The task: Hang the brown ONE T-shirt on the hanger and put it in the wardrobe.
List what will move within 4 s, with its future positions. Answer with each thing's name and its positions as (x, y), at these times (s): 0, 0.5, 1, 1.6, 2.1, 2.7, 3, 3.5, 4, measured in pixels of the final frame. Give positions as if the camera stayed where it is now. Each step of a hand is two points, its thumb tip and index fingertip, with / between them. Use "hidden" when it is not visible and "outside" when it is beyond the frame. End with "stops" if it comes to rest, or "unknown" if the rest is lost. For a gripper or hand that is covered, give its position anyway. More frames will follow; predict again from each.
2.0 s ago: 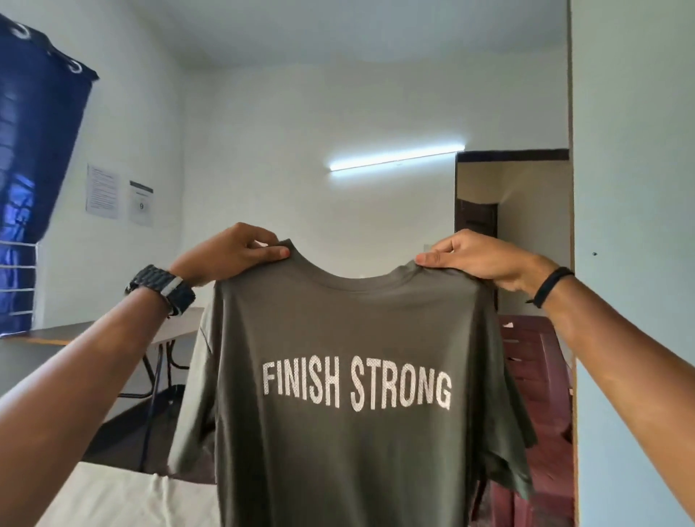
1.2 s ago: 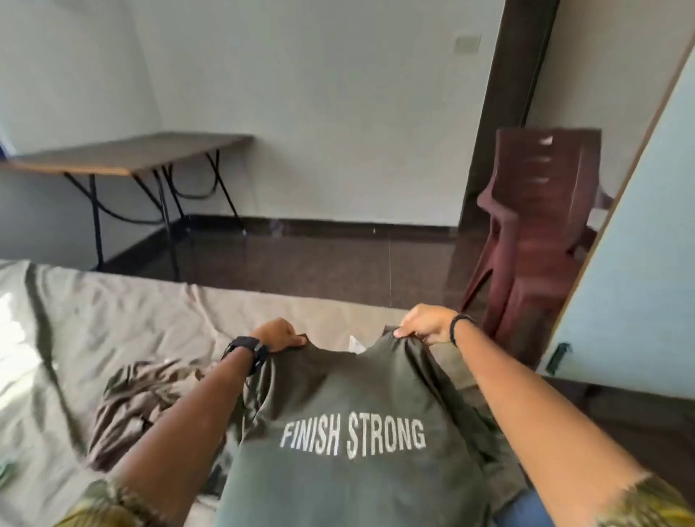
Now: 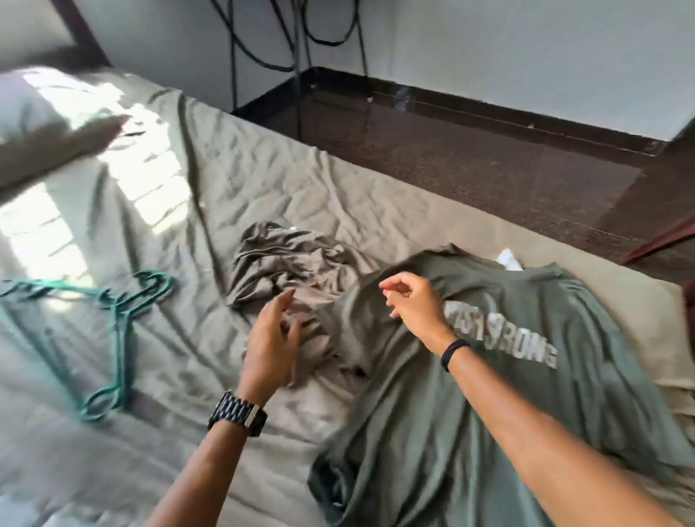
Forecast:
green plastic hanger: (87, 331) (87, 331) (80, 341) (108, 321) (234, 268) (259, 265) (285, 241) (343, 209) (364, 206)
green plastic hanger: (96, 326) (96, 326) (96, 326) (96, 326) (226, 281) (252, 278) (267, 253) (278, 254) (278, 252)
left hand: (297, 320)/(291, 288) (166, 376)/(161, 360) (156, 385)/(154, 369) (170, 386)/(177, 377) (175, 381)/(177, 369) (239, 295)/(237, 294) (237, 266)/(239, 266) (243, 275)/(248, 271) (248, 282)/(250, 270)
right hand: (392, 295)/(380, 290) (202, 321)/(189, 320) (105, 347)/(140, 344) (125, 343)/(146, 330) (263, 270)/(259, 275) (312, 293)/(301, 292) (339, 284)/(327, 279) (343, 283)/(343, 270) (340, 248)/(340, 244)

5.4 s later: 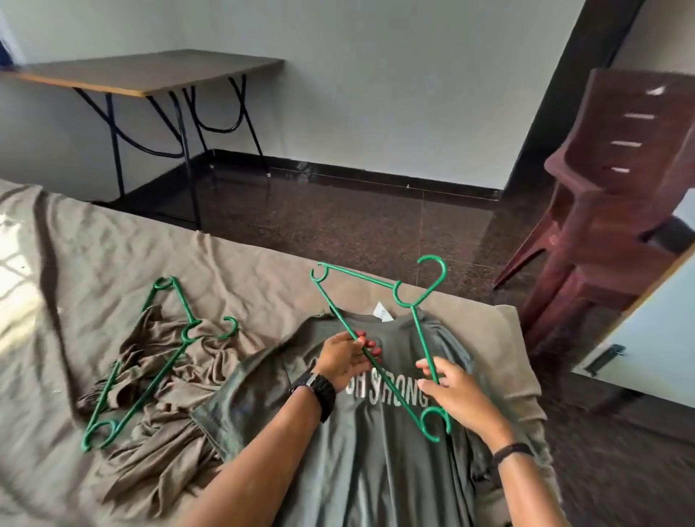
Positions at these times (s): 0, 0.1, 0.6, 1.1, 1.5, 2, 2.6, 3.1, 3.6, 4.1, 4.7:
olive FINISH STRONG T-shirt: (364, 440) (364, 440) (364, 431) (367, 432) (363, 431) (364, 439) (363, 438) (364, 439) (358, 444) (351, 446) (361, 426)
green plastic hanger: (391, 329) (403, 334) (407, 320) (417, 326) (415, 335) (407, 326) (414, 336) (365, 327) (336, 318) (324, 319) (345, 309)
left hand: (362, 347)/(366, 341) (373, 349)/(378, 346) (342, 317)/(344, 314) (335, 324)/(328, 320) (332, 324)/(334, 304) (322, 323)/(336, 307) (321, 336)/(333, 318) (351, 315)/(354, 314) (323, 313)/(324, 310) (303, 311)/(309, 307) (331, 302)/(336, 297)
right hand: (420, 379)/(414, 367) (426, 359)/(419, 348) (439, 330)/(434, 328) (458, 333)/(452, 333) (449, 341)/(446, 336) (451, 310)/(443, 324) (457, 317)/(450, 333) (387, 315)/(387, 330) (378, 352)/(356, 342) (385, 373)/(376, 374) (426, 313)/(427, 321)

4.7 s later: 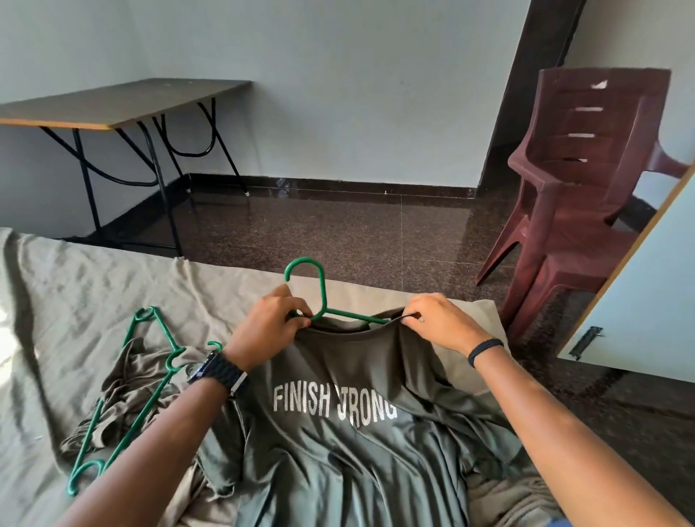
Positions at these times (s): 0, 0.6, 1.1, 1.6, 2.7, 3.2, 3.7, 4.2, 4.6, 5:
olive FINISH STRONG T-shirt: (347, 435) (380, 387) (459, 317) (497, 287) outside outside hidden hidden hidden hidden
green plastic hanger: (324, 321) (385, 229) (459, 106) (561, 10) outside outside hidden hidden hidden hidden
left hand: (309, 316)/(313, 310) (361, 216)/(368, 212) (369, 132)/(374, 138) outside/(482, 20) outside outside unknown
right hand: (403, 316)/(406, 324) (453, 241)/(438, 230) (592, 92)/(572, 90) outside unknown

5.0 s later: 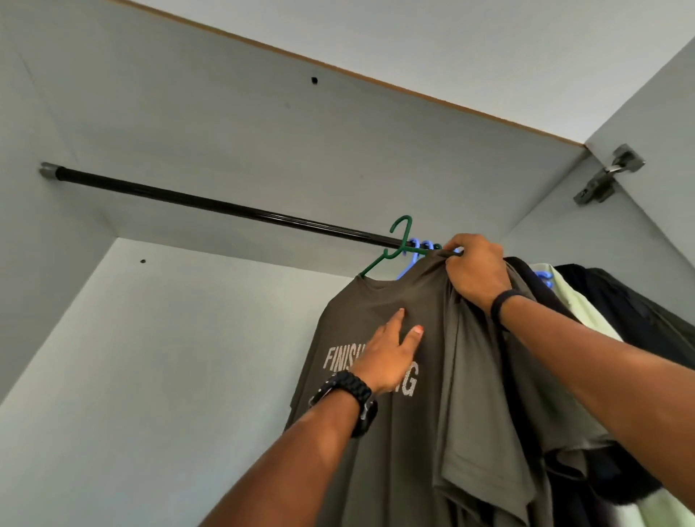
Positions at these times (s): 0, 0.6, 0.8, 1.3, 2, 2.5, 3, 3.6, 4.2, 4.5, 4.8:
olive FINISH STRONG T-shirt: (402, 407) (403, 393) (409, 404) (480, 458) outside hidden hidden hidden hidden hidden hidden
green plastic hanger: (402, 259) (386, 277) (391, 280) (426, 265) (426, 265) hidden hidden hidden hidden hidden hidden
left hand: (420, 326)/(403, 305) (412, 342)/(402, 319) (427, 352)/(408, 329) (489, 381)/(472, 336) unknown
right hand: (461, 257)/(443, 252) (418, 259)/(416, 258) (423, 274)/(426, 266) (519, 326)/(532, 329) unknown

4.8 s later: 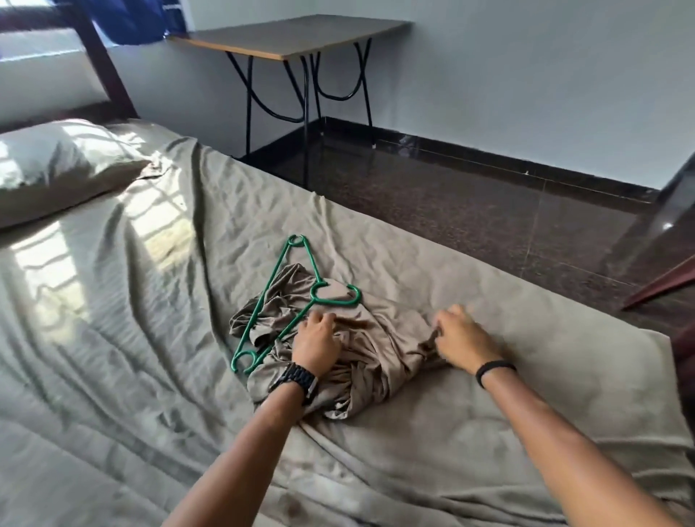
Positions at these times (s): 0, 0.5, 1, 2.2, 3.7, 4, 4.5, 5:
brown ONE T-shirt: (347, 348) (361, 353) (460, 373) (506, 381) (527, 367) (521, 375) (513, 378) (511, 378)
left hand: (337, 337)/(331, 318) (388, 360)/(380, 352) (468, 286)/(464, 310) (488, 363)/(472, 323) (479, 303)/(483, 300) (491, 284)/(494, 294) (486, 317)/(492, 299) (485, 294)/(488, 295)
right hand: (440, 333)/(436, 322) (426, 349)/(412, 351) (476, 319)/(467, 310) (565, 267)/(591, 299) (603, 276)/(604, 294) (587, 309)/(586, 303) (565, 306)/(556, 311) (549, 340)/(550, 304)

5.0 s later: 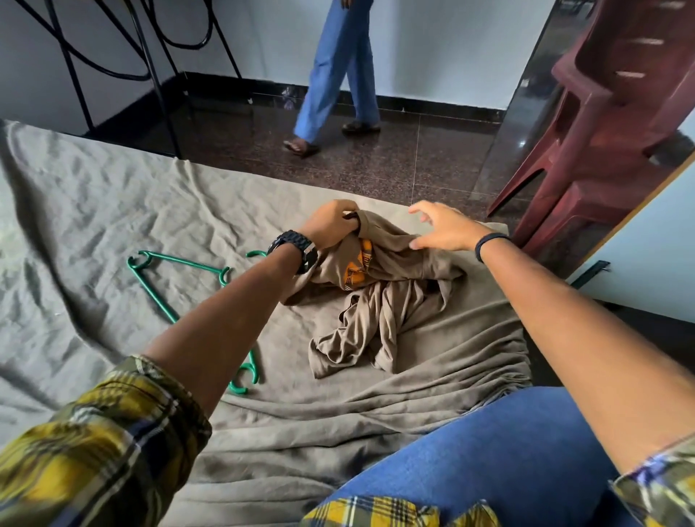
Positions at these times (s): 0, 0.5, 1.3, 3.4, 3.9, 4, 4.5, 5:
brown ONE T-shirt: (375, 285) (375, 272) (385, 264) outside (405, 221) (401, 256) (388, 361) (387, 367)
left hand: (353, 221)/(358, 221) (331, 250)/(325, 233) (324, 194)/(329, 177) unknown
right hand: (411, 247)/(409, 217) (425, 186)/(420, 198) (454, 196)/(457, 187) unknown

